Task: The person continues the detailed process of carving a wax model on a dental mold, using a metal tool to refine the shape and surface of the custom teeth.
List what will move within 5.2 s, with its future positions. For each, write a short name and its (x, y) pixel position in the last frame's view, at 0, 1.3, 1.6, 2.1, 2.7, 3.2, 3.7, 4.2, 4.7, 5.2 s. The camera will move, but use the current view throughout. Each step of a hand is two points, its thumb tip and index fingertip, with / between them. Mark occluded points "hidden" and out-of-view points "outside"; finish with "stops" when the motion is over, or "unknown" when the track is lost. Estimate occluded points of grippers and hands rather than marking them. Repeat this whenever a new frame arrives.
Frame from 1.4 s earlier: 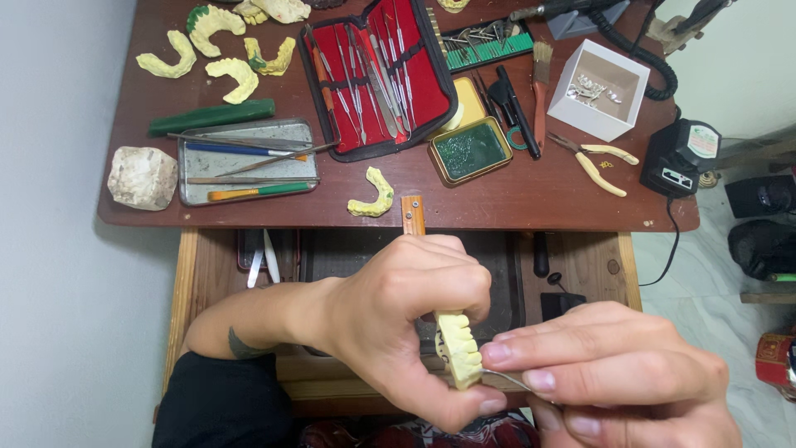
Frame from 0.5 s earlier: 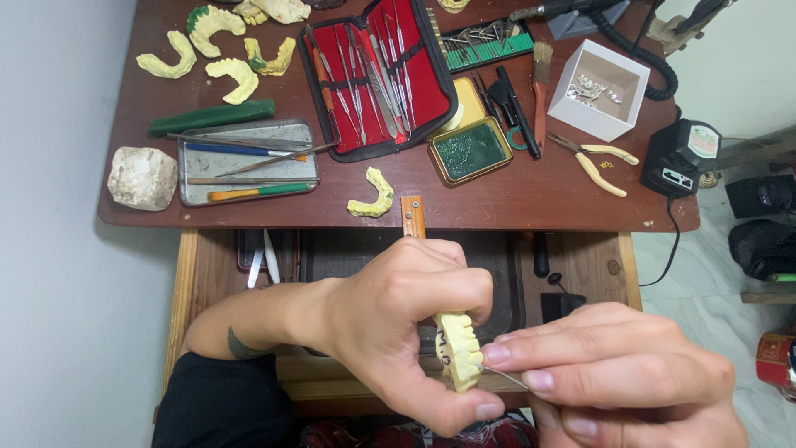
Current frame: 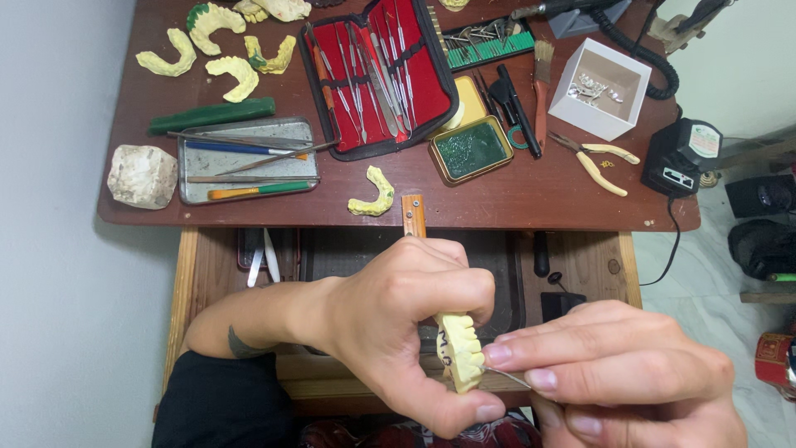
yellow dental mold marked with initials: (461, 351) (458, 361) (478, 362) (480, 351) (479, 352) (481, 354) (481, 354) (481, 359) (480, 352) (480, 346)
thin metal carving tool: (550, 398) (554, 409) (558, 407) (564, 389) (564, 391) (565, 390) (565, 396) (569, 397) (564, 395) (565, 386)
left hand: (495, 413)/(458, 333) (492, 427)/(463, 345) (522, 409)/(444, 322) (482, 359)/(445, 309) (484, 347)/(443, 311) (485, 351)/(444, 311) (484, 354)/(442, 312) (477, 361)/(445, 318) (498, 374)/(445, 315) (499, 370)/(452, 312)
right hand: (567, 416)/(541, 380) (582, 421)/(545, 391) (521, 399)/(572, 419) (528, 407)/(580, 411) (528, 408)/(582, 412) (562, 407)/(558, 366) (564, 412)/(552, 374) (528, 393)/(592, 420) (517, 395)/(578, 422) (522, 396)/(583, 410)

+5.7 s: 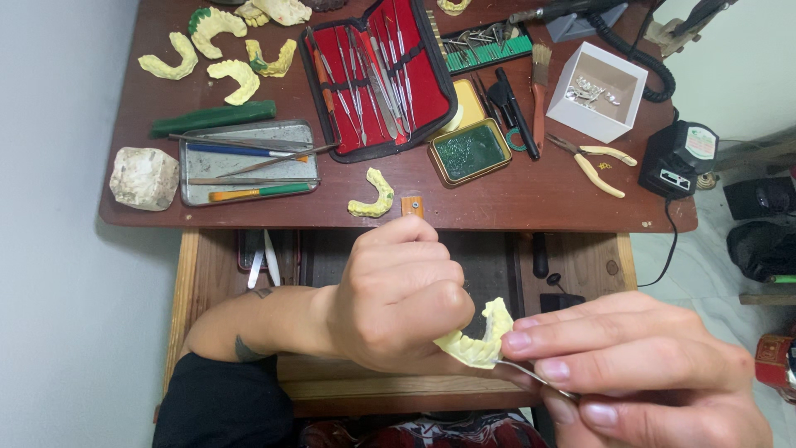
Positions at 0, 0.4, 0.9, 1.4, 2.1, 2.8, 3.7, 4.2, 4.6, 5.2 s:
yellow dental mold marked with initials: (480, 352) (483, 342) (464, 361) (458, 367) (453, 367) stops
thin metal carving tool: (565, 393) (561, 398) (569, 400) (566, 398) (545, 406) (525, 409) (526, 406) (517, 396) (525, 399) (527, 397)
left hand: (490, 367)/(443, 315) (473, 323)/(444, 304) (498, 437)/(452, 342) (484, 441)/(448, 349) (476, 425)/(459, 361) (468, 403)/(448, 355) (468, 399)/(452, 358) (465, 395)/(439, 348) (468, 399)/(448, 354) (469, 400)/(450, 351)
right hand: (533, 408)/(593, 414) (523, 397)/(577, 418) (564, 429)/(588, 422) (532, 409)/(579, 415) (556, 419)/(530, 384) (497, 408)/(514, 392) (521, 407)/(514, 385) (497, 396)/(509, 375) (521, 396)/(519, 378) (531, 396)/(520, 381)

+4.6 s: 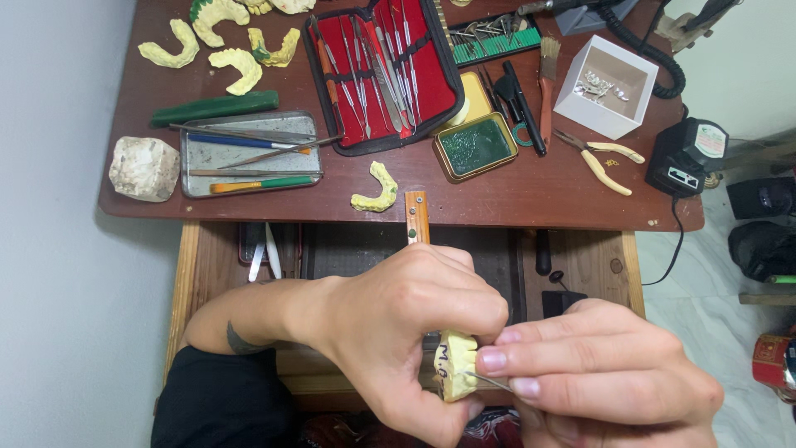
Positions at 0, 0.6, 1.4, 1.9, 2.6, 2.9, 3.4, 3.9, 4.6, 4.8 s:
yellow dental mold marked with initials: (456, 365) (457, 365) (458, 365) (458, 363) (458, 359) (460, 361) (463, 362) (462, 360) (481, 339) (480, 334)
thin metal carving tool: (534, 401) (536, 398) (537, 397) (539, 392) (534, 389) (540, 391) (543, 387) (540, 387) (550, 394) (548, 387)
left hand: (475, 400)/(456, 353) (476, 401)/(458, 351) (481, 401)/(456, 353) (475, 395)/(455, 349) (472, 390)/(455, 345) (471, 389)/(454, 347) (476, 389)/(462, 348) (477, 386)/(455, 347) (513, 378)/(448, 317) (510, 359)/(442, 314)
right hand: (529, 397)/(527, 379) (540, 397)/(529, 382) (519, 405)/(533, 398) (509, 398)/(554, 418) (503, 395)/(550, 418) (514, 403)/(566, 416) (517, 395)/(574, 411) (507, 391)/(567, 420) (514, 379)/(565, 417) (527, 385)/(564, 415)

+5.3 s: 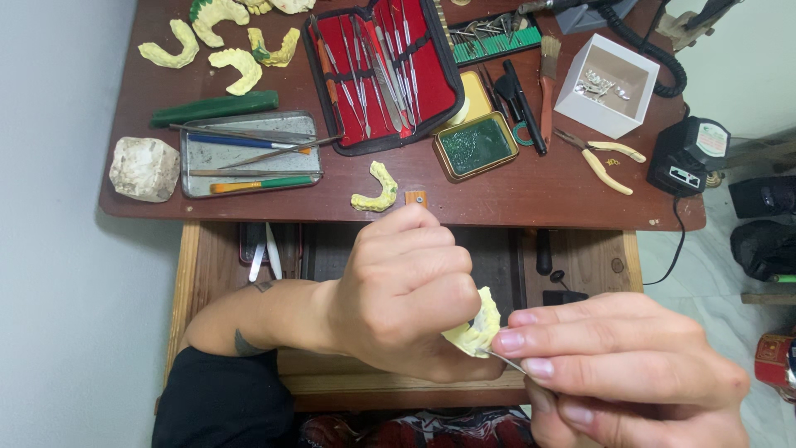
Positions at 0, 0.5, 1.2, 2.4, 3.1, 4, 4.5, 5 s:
yellow dental mold marked with initials: (478, 333) (478, 334) (476, 339) (473, 341) (468, 344) stops
left hand: (510, 364)/(440, 313) (507, 367)/(442, 313) (509, 355)/(438, 316) (510, 373)/(434, 317) (512, 387)/(433, 320) (511, 371)/(434, 319) (512, 363)/(434, 322) (509, 352)/(435, 321)
right hand: (527, 387)/(563, 413) (523, 395)/(556, 412) (512, 381)/(547, 402) (517, 375)/(539, 392) (517, 395)/(560, 404) (510, 386)/(552, 410) (511, 393)/(570, 409) (512, 399)/(567, 412)

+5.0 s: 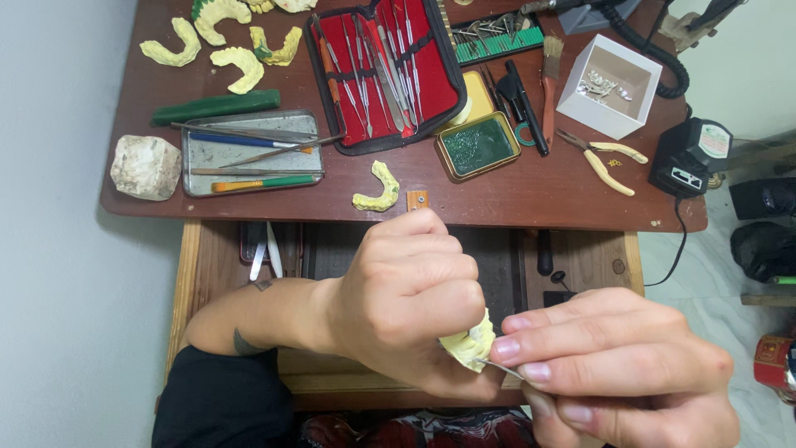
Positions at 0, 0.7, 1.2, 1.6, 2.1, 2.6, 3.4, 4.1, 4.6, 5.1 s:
yellow dental mold marked with initials: (471, 347) (470, 346) (470, 345) (469, 345) (470, 344) (470, 339) (471, 339) (471, 342) (463, 357) (511, 300)
thin metal carving tool: (542, 391) (542, 389) (541, 389) (543, 391) (542, 390) (542, 385) (543, 386) (551, 387) (576, 401) (625, 366)
left hand: (512, 352)/(438, 321) (512, 352)/(438, 322) (511, 354)/(440, 320) (511, 354)/(436, 319) (513, 360)/(442, 318) (503, 341)/(444, 313) (506, 338)/(445, 313) (504, 334)/(442, 314) (505, 369)/(448, 333) (521, 336)/(481, 281)
right hand: (515, 399)/(570, 413) (515, 393)/(567, 409) (515, 397)/(566, 414) (508, 388)/(560, 420) (516, 399)/(554, 416) (514, 383)/(552, 411) (514, 386)/(553, 410) (535, 401)/(545, 374) (573, 419)/(591, 414) (592, 357)/(647, 370)

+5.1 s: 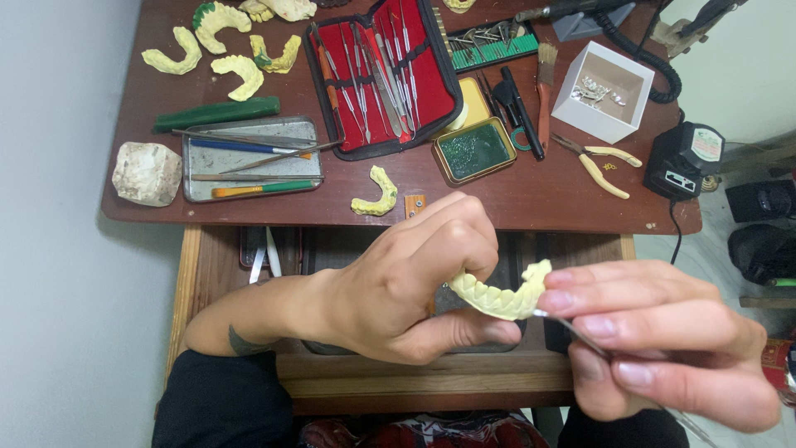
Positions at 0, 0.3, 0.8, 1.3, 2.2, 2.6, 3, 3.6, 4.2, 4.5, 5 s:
yellow dental mold marked with initials: (505, 300) (517, 309) (512, 315) (510, 329) (509, 321) (503, 308) (489, 289) (487, 292) (491, 295) stops
thin metal carving tool: (617, 363) (671, 355) (646, 337) (643, 366) (600, 397) (630, 387) (633, 358) (614, 350) (597, 361) (598, 359) (611, 358)
left hand: (515, 334)/(476, 282) (510, 331)/(486, 285) (507, 340)/(482, 297) (506, 346)/(505, 304) (502, 343)/(497, 307) (503, 330)/(505, 292) (496, 316)/(500, 280) (496, 315)/(498, 285) (491, 311)/(496, 289) (495, 313)/(498, 288) (493, 321)/(499, 292)
right hand: (585, 355)/(638, 367) (615, 326)/(670, 335) (542, 326)/(587, 294) (542, 357)/(580, 334) (556, 382)/(612, 398) (582, 367)/(614, 363) (568, 327)/(600, 328) (563, 337)/(591, 330) (555, 347)/(592, 350) (559, 345)/(595, 349) (567, 351)/(595, 341)

